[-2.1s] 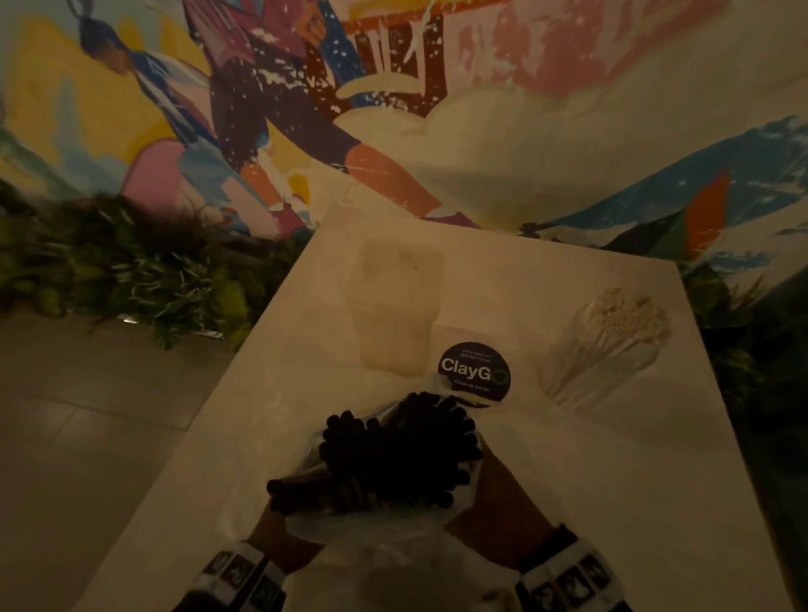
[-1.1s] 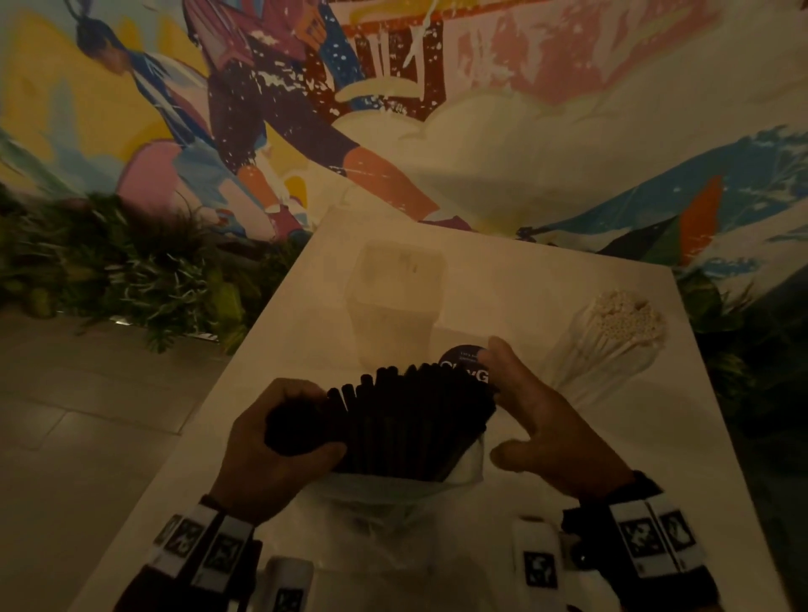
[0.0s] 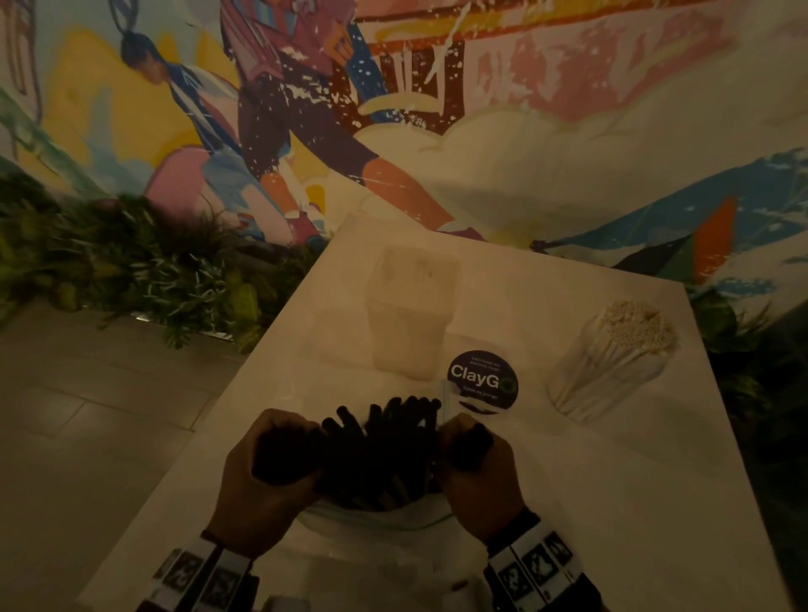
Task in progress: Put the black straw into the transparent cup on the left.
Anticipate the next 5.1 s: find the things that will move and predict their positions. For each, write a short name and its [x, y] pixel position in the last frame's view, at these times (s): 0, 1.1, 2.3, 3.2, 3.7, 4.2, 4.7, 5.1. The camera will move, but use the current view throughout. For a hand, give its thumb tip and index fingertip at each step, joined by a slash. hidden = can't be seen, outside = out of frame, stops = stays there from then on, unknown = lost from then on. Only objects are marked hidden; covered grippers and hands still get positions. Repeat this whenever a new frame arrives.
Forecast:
large bundle of black straws: [360, 454] [361, 441] [351, 440] [345, 446] [333, 450] [341, 447] [339, 446] [336, 442]
small bunch of black straws: [467, 448] [536, 159] [417, 290] stops
small bunch of black straws: hidden hidden hidden hidden [434, 430] [449, 426] [448, 429] [470, 411]
left hand: [329, 483]/[316, 438] [328, 460]/[312, 425] [314, 456]/[299, 420] [323, 455]/[306, 423] [309, 466]/[297, 428] [314, 460]/[301, 422] stops
right hand: [430, 447]/[436, 457] [491, 160]/[529, 132] [461, 233]/[455, 225] [410, 447]/[396, 399] [402, 433]/[404, 422] [418, 432]/[419, 436] [405, 433]/[407, 438] [429, 413]/[441, 415]

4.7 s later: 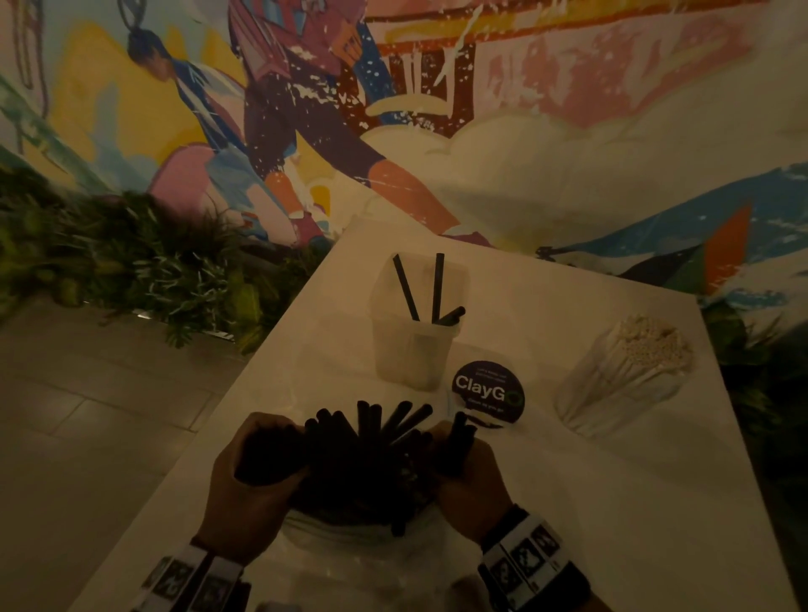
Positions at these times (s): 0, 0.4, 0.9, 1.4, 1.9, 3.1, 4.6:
large bundle of black straws: [341, 467] [337, 464] [334, 467] [333, 467] [330, 467] [336, 471] [327, 493]
small bunch of black straws: [454, 449] [480, 435] [604, 289] [472, 235] [475, 260] [416, 294] [416, 294]
right hand: [410, 452]/[412, 458] [436, 434]/[449, 439] [532, 285]/[575, 279] [445, 240]/[445, 227] [446, 245]/[452, 236] [437, 474]/[454, 383] [394, 426]/[392, 430]

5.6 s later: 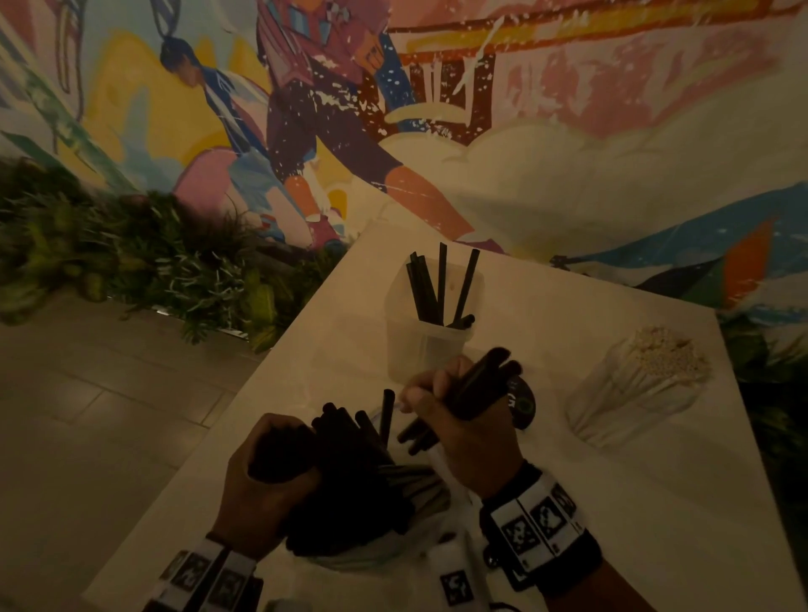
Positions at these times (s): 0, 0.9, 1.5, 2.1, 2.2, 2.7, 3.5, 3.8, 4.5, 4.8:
large bundle of black straws: [338, 482] [338, 479] [338, 481] [336, 478] [343, 477] [354, 468] [354, 461] [350, 460] stops
small bunch of black straws: [462, 400] [493, 256] [428, 288] stops
small bunch of black straws: hidden hidden hidden hidden hidden hidden [458, 450] [469, 434] [454, 432] [483, 427]
left hand: [322, 481]/[316, 439] [322, 478]/[314, 436] [321, 480]/[313, 437] [321, 472]/[312, 436] [328, 472]/[316, 432] [346, 463]/[328, 429] [337, 465]/[322, 430] stops
right hand: [414, 388]/[436, 396] [464, 222]/[467, 245] [471, 231]/[464, 241] [476, 263]/[491, 224] [460, 336]/[470, 285] [383, 513]/[409, 418] [424, 443]/[437, 452] [434, 418]/[437, 429] [428, 448]/[423, 453] [435, 421]/[453, 433]

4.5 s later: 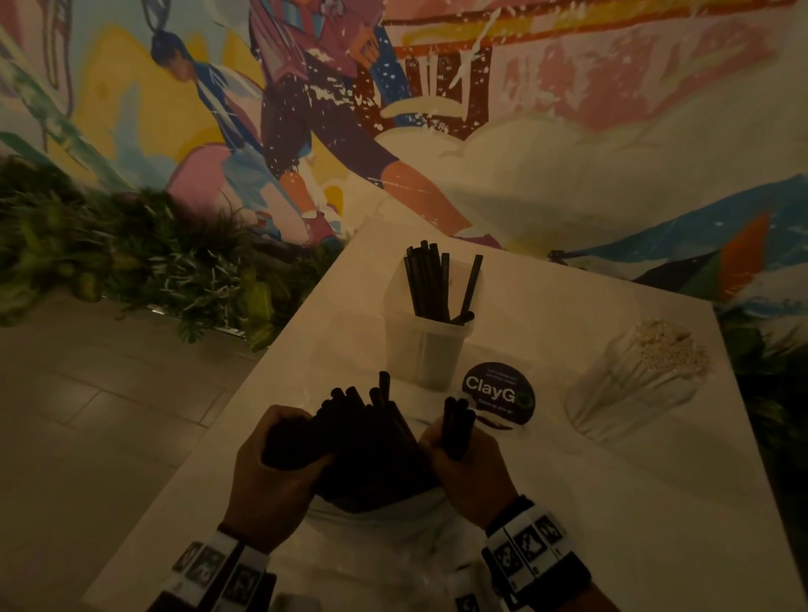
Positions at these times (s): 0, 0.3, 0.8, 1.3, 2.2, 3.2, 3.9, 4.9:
small bunch of black straws: [456, 429] [485, 423] [591, 245] [515, 232] [451, 280] [448, 289] stops
small bunch of black straws: hidden hidden hidden hidden hidden hidden [449, 445] [469, 445]
left hand: [336, 457]/[322, 431] [337, 459]/[321, 430] [335, 461]/[318, 431] [333, 458]/[315, 429] [336, 459]/[315, 431] [360, 480]/[339, 392] [348, 486]/[338, 419] [345, 488]/[329, 444]
right hand: [429, 445]/[425, 450] [437, 418]/[455, 430] [546, 202]/[541, 223] [491, 184]/[478, 229] [428, 264]/[432, 273] [362, 526]/[382, 403] [419, 449]/[424, 424] [427, 457]/[443, 465]

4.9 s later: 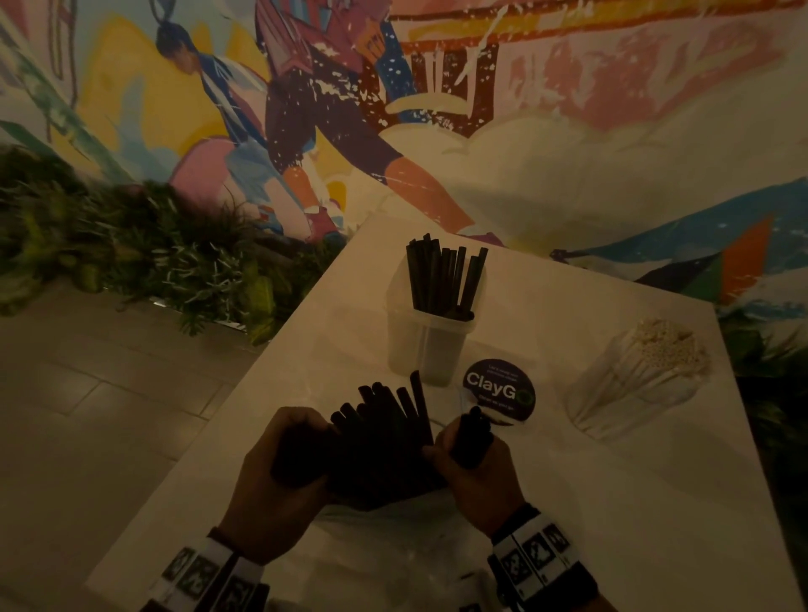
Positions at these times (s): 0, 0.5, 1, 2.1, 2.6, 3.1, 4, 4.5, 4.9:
small bunch of black straws: [470, 439] [500, 415] [620, 210] [455, 277] [453, 282] [453, 282] [453, 282] hidden hidden
small bunch of black straws: hidden hidden hidden hidden hidden hidden [446, 437] [458, 433] [483, 416]
single black straw: hidden hidden hidden hidden hidden hidden hidden [401, 421] [389, 409]
left hand: [346, 478]/[331, 434] [341, 478]/[332, 433] [342, 475]/[330, 434] [343, 475]/[327, 435] [340, 478]/[325, 437] [345, 471]/[335, 417] [344, 472]/[336, 425] stops
right hand: [427, 450]/[443, 458] [446, 418]/[475, 430] [592, 161]/[577, 186] [448, 236]/[454, 226] [474, 212]/[482, 197] [385, 409]/[369, 374] [416, 442]/[421, 426] [428, 456]/[429, 456] [432, 423]/[447, 438]

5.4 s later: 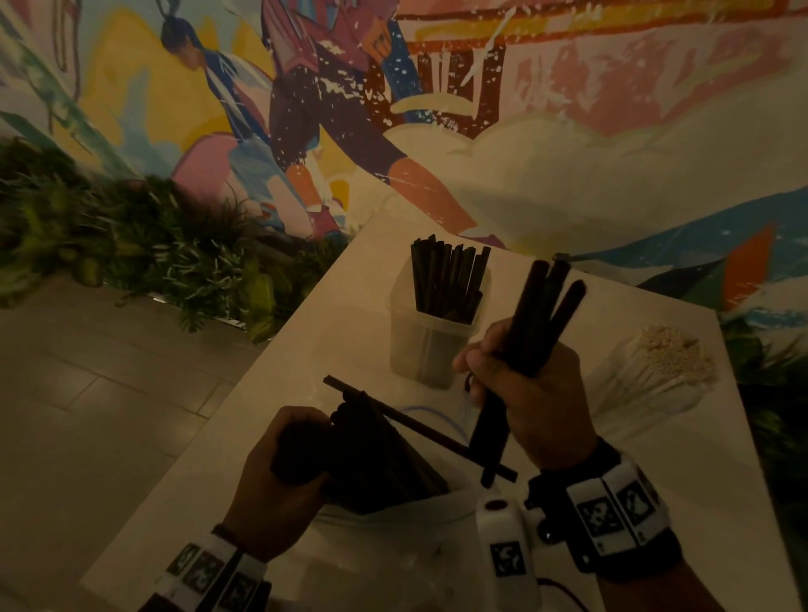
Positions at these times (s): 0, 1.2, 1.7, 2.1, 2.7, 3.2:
small bunch of black straws: [524, 360] [631, 175] [511, 249] [465, 282] stops
single black straw: [419, 428] hidden hidden [478, 585] stops
left hand: [346, 476]/[334, 431] [348, 468]/[339, 433] [348, 470]/[336, 429] [349, 473]/[337, 427] [347, 474]/[338, 431] [381, 501]/[353, 382]
right hand: [475, 354]/[483, 354] [593, 142]/[568, 166] [465, 237]/[476, 236] [474, 213]/[504, 171] [406, 372]/[410, 315] [374, 498]/[386, 398]

